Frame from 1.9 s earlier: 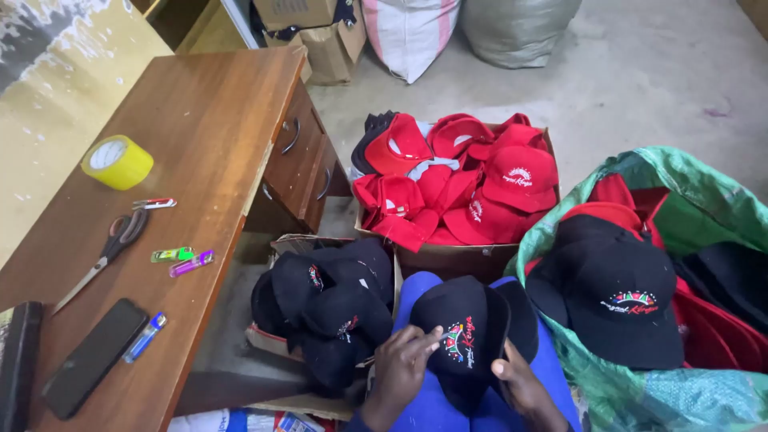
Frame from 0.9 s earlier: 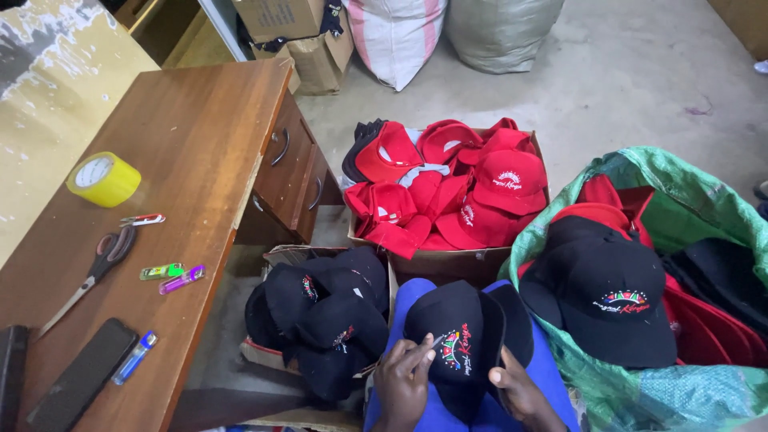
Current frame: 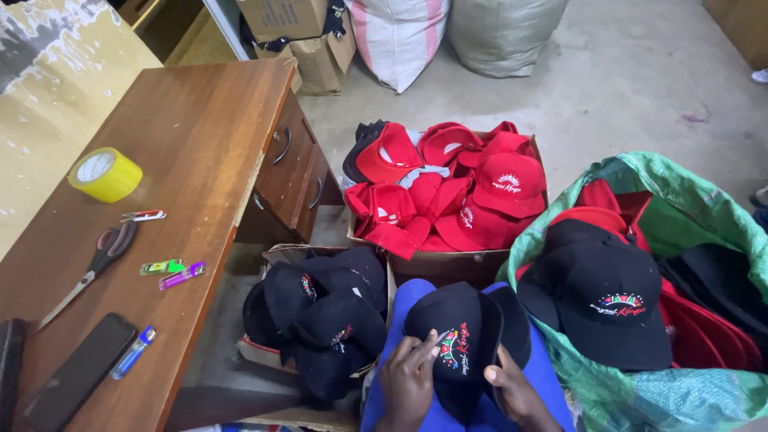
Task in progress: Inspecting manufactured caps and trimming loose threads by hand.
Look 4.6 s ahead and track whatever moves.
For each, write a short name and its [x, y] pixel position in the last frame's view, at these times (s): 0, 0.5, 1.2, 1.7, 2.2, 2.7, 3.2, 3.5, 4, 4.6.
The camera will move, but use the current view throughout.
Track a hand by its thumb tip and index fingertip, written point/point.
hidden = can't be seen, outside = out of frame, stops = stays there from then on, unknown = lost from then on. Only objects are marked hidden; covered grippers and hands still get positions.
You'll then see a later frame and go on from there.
left hand: [432, 352]/[437, 336] [434, 355]/[434, 337] [431, 366]/[432, 345] [442, 367]/[436, 342] [435, 368]/[433, 344] [436, 363]/[437, 342] [437, 365]/[435, 342] [439, 364]/[437, 340] [428, 358]/[434, 334] [421, 354]/[434, 339]

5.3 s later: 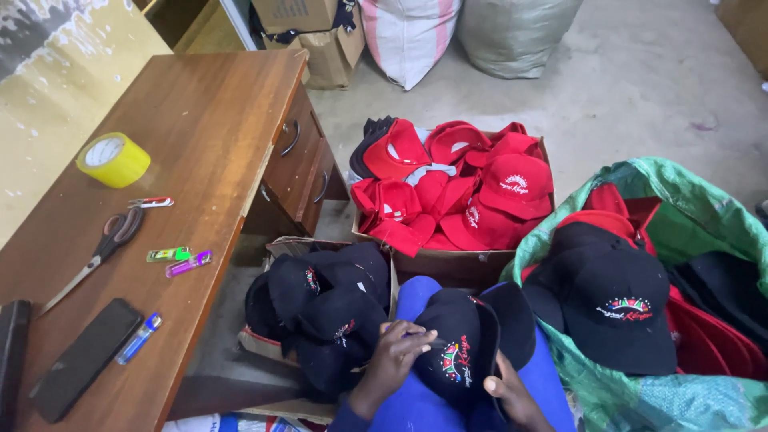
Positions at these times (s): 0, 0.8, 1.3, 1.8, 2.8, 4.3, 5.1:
small metal thread snips: [427, 340] [431, 348] [434, 347] [433, 341] [440, 343] [446, 339] [453, 359]
left hand: [426, 350]/[436, 335] [431, 353]/[442, 345] [434, 352]/[444, 341] [432, 350]/[443, 336] [436, 348]/[447, 340] [443, 346]/[451, 332] [457, 370]/[446, 352]

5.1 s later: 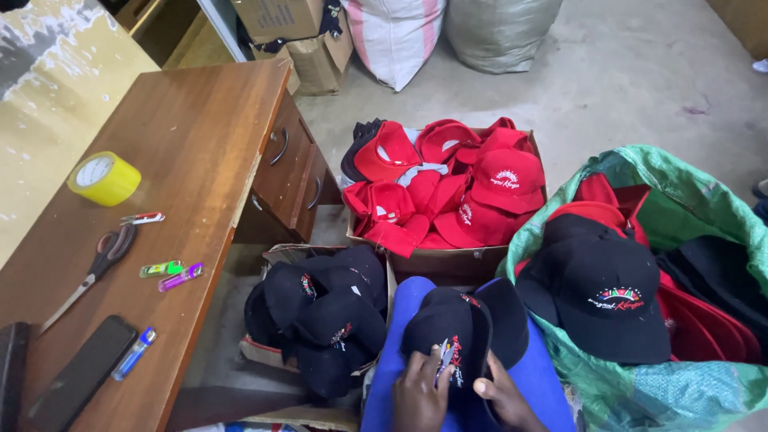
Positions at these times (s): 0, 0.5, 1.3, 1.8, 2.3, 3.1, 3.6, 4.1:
left hand: [447, 369]/[436, 351] [456, 370]/[446, 353] [446, 384]/[441, 365] [447, 378]/[443, 358] [443, 377]/[441, 360] [439, 380]/[439, 362] [435, 375]/[440, 360] [436, 372]/[441, 357]

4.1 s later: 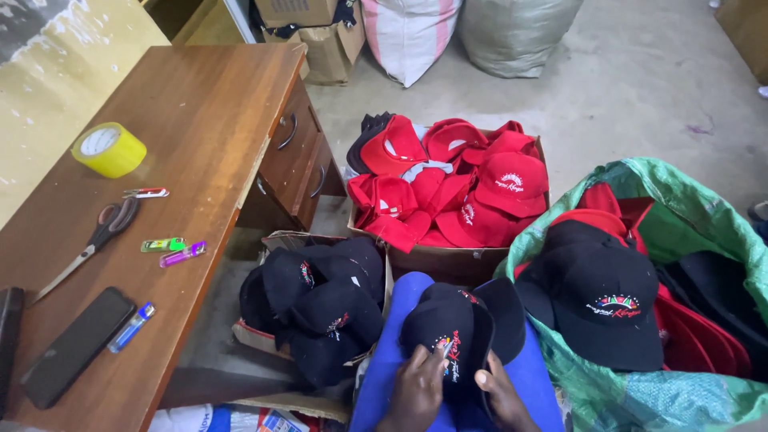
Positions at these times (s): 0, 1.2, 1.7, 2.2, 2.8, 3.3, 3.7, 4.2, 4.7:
small metal thread snips: [444, 352] hidden [408, 305] [415, 319] [433, 341] stops
left hand: [441, 366]/[446, 351] [451, 384]/[463, 362] [422, 341]/[430, 321] [411, 329]/[416, 306] [428, 355]/[430, 332] [426, 356]/[432, 334] stops

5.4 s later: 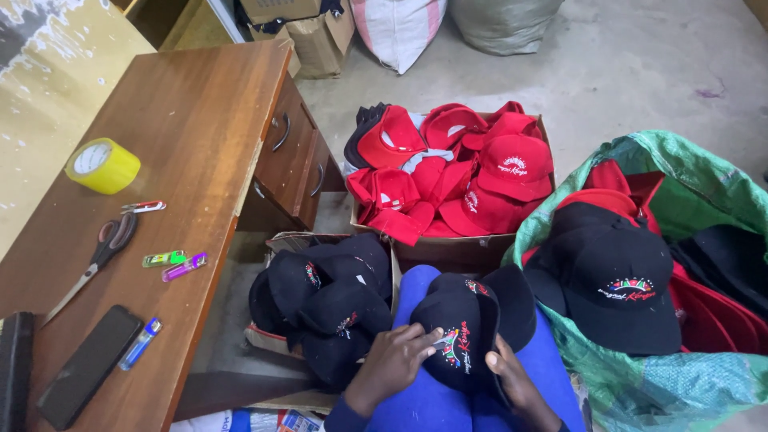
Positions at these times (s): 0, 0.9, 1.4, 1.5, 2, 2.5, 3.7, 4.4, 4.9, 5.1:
small metal thread snips: [438, 341] [436, 342] [438, 339] [438, 338] [439, 335] [440, 334] [431, 337] [438, 359] stops
left hand: [428, 350]/[441, 333] [428, 349]/[441, 333] [428, 346]/[441, 330] [429, 346]/[442, 330] [432, 345]/[444, 326] [430, 343]/[445, 327] [428, 345]/[436, 328] [430, 370]/[435, 348] stops
right hand: [487, 355]/[479, 326] [484, 359]/[480, 327] [485, 359]/[480, 327] [485, 359]/[479, 327] [486, 359]/[478, 330] [486, 359]/[479, 330] [487, 348]/[476, 327] [487, 343]/[470, 324] [489, 340]/[479, 325] [491, 338]/[487, 330]

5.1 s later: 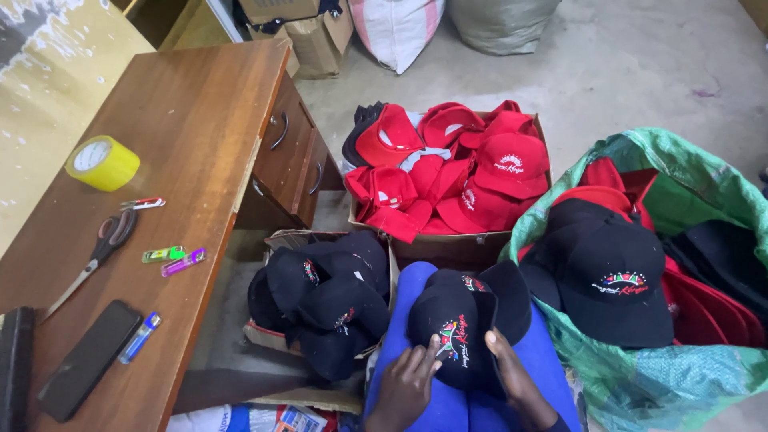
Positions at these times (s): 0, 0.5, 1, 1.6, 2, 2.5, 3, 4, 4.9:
left hand: [436, 363]/[436, 338] [429, 361]/[435, 338] [431, 358]/[435, 333] [430, 352]/[439, 332] [432, 350]/[442, 329] [429, 351]/[442, 336] [422, 348]/[433, 331] [426, 347]/[438, 333] [437, 372]/[442, 348]
right hand: [491, 333]/[487, 326] [490, 335]/[474, 319] [489, 341]/[471, 323] [487, 342]/[473, 322] [486, 344]/[473, 323] [487, 344]/[470, 324] [487, 345]/[475, 325] [489, 344]/[472, 325] [498, 329]/[484, 321]

